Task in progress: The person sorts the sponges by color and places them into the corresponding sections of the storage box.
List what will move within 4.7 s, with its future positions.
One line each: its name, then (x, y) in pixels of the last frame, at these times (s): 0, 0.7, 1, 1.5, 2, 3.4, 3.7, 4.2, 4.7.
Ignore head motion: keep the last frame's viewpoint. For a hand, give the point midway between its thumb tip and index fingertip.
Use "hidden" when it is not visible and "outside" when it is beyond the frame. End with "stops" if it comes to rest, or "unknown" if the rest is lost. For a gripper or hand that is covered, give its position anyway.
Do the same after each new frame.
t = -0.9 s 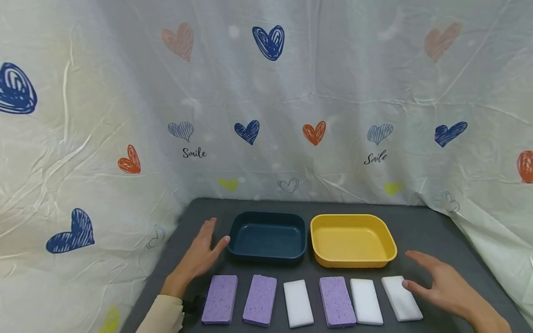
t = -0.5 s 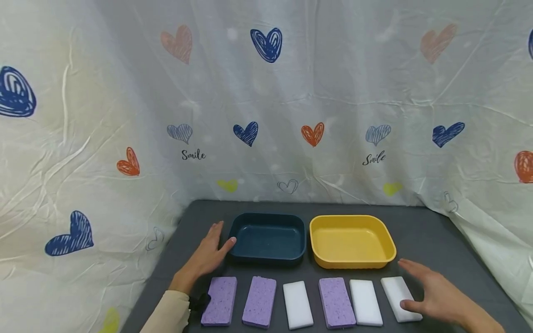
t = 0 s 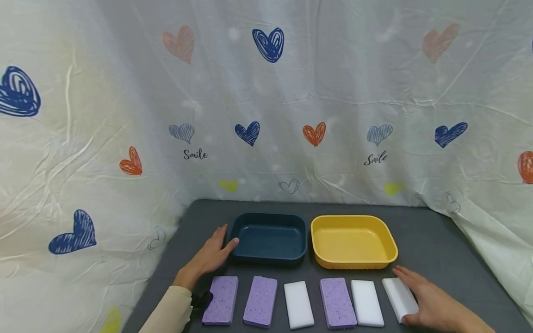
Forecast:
white sponge: (400, 299) (400, 299) (400, 299) (400, 288) (381, 274) (309, 231) (301, 233) (292, 233) (287, 237)
right hand: (375, 289) (375, 295) (376, 294) (373, 283) (355, 270) (289, 229) (281, 229) (272, 230) (267, 234)

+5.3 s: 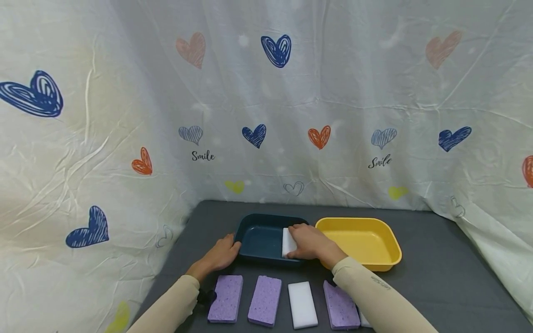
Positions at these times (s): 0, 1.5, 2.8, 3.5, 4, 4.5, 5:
white sponge: (364, 320) (364, 320) (364, 320) (364, 320) (364, 320) (364, 320) (366, 305)
right hand: (271, 239) (275, 228) (308, 240) (326, 265) (337, 284) (340, 294) (341, 300)

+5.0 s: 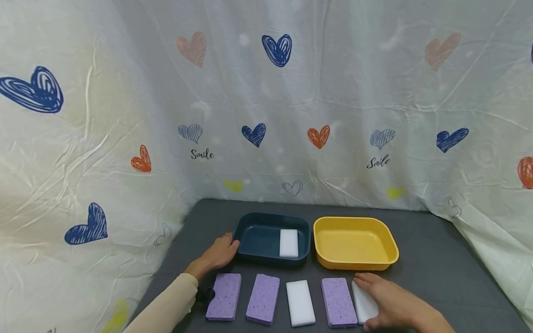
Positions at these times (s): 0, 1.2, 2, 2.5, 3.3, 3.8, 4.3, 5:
white sponge: (365, 302) (362, 290) (336, 254) (314, 241) (287, 234) (276, 235) (269, 236) (267, 240)
right hand: (339, 298) (335, 285) (311, 251) (290, 238) (266, 230) (256, 231) (250, 232) (247, 235)

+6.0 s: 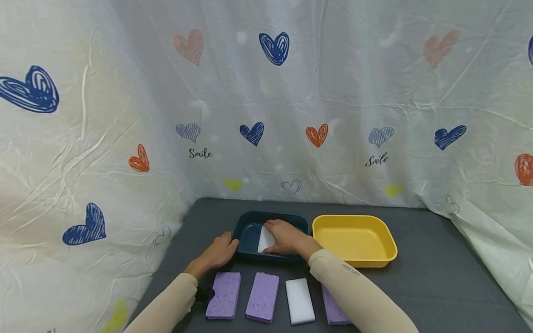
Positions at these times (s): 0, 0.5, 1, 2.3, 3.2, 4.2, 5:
right hand: (248, 235) (252, 232) (256, 233) (260, 263) (268, 286) (276, 297) (276, 294)

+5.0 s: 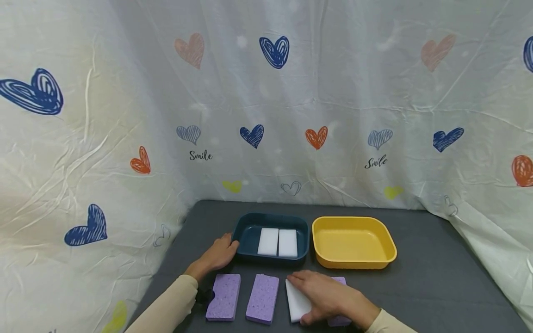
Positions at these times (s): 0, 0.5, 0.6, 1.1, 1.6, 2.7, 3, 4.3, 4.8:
white sponge: (297, 301) (297, 288) (296, 285) (291, 267) (287, 250) (279, 235) (279, 236) (279, 242) (279, 241)
right hand: (276, 295) (275, 283) (275, 279) (270, 263) (266, 245) (259, 231) (259, 232) (260, 237) (259, 238)

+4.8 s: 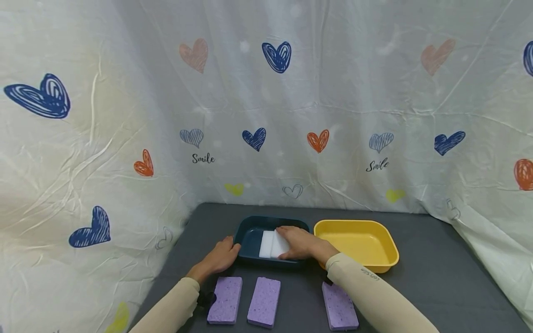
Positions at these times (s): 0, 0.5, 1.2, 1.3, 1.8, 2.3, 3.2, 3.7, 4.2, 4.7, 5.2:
left hand: (224, 237) (225, 237) (224, 235) (222, 233) (218, 221) (232, 218) (270, 239) (292, 255) (312, 274) (322, 290) (326, 296)
right hand: (261, 240) (261, 239) (272, 226) (275, 224) (293, 217) (313, 216) (348, 220) (360, 224) (362, 226) stops

